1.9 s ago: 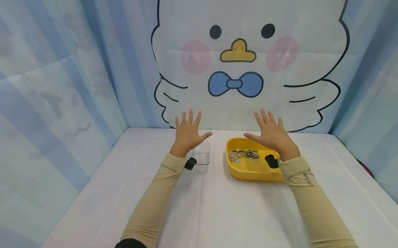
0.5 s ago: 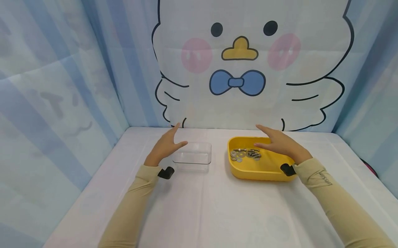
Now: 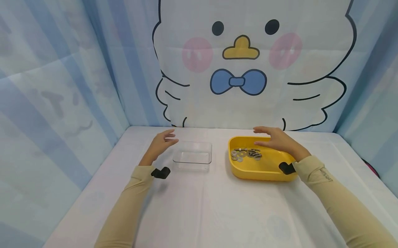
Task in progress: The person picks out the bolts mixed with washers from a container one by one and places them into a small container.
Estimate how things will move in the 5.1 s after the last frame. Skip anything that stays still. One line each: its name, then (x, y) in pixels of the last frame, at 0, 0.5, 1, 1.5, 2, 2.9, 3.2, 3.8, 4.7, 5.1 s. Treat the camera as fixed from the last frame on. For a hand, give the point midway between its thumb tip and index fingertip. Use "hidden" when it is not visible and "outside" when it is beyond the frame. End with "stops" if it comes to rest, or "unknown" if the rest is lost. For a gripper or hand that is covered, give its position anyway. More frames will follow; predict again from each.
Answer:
left hand: (178, 135) (176, 142) (178, 147) stops
right hand: (254, 137) (251, 137) (248, 142) (245, 143) (244, 146) (253, 150) (256, 151) (259, 152) (259, 155) (259, 156)

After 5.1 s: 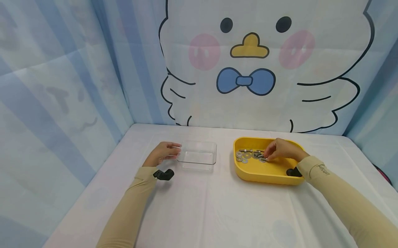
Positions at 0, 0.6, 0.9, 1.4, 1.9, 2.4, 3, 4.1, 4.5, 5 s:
small silver bolt: hidden hidden hidden hidden (263, 157) (264, 156) (264, 153) (263, 144) (260, 142) (255, 141)
right hand: (266, 158) (265, 160) (265, 160) (265, 159) (265, 158) (265, 157) (265, 153) (264, 146) (261, 143) (256, 141)

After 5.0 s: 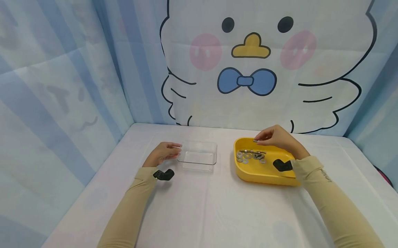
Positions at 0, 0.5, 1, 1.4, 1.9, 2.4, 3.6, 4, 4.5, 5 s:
small silver bolt: (256, 141) (250, 138) (243, 135) (237, 134) (228, 134) (221, 135) (209, 139) (206, 141) (204, 143) (203, 143)
right hand: (256, 142) (251, 139) (245, 137) (238, 135) (230, 135) (223, 135) (211, 137) (208, 139) (206, 140) (204, 140)

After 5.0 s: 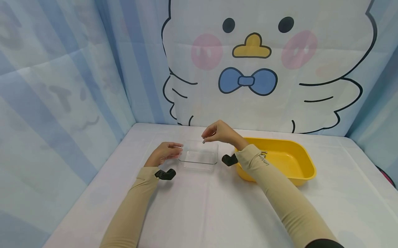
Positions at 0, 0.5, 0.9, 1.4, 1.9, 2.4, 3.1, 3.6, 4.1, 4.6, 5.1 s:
small silver bolt: (204, 142) (204, 142) (204, 144) (205, 147) (190, 152) stops
right hand: (205, 140) (204, 141) (203, 142) (204, 145) (202, 144) (202, 143) (211, 138) (227, 137) (241, 138) (255, 139) (261, 142)

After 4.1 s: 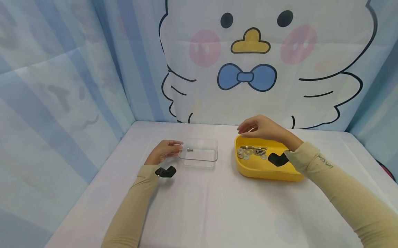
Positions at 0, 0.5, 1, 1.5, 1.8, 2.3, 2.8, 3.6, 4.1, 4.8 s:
right hand: (241, 135) (254, 136) (260, 139) (262, 142) (263, 144) (264, 147) (263, 149) (262, 153) stops

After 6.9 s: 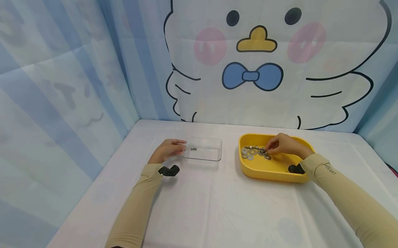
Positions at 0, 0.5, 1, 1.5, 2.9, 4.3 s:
small silver bolt: (264, 152) (269, 146) (269, 139) (267, 133) (240, 126) (217, 130)
right hand: (267, 152) (269, 145) (270, 138) (267, 132) (241, 124) (217, 128)

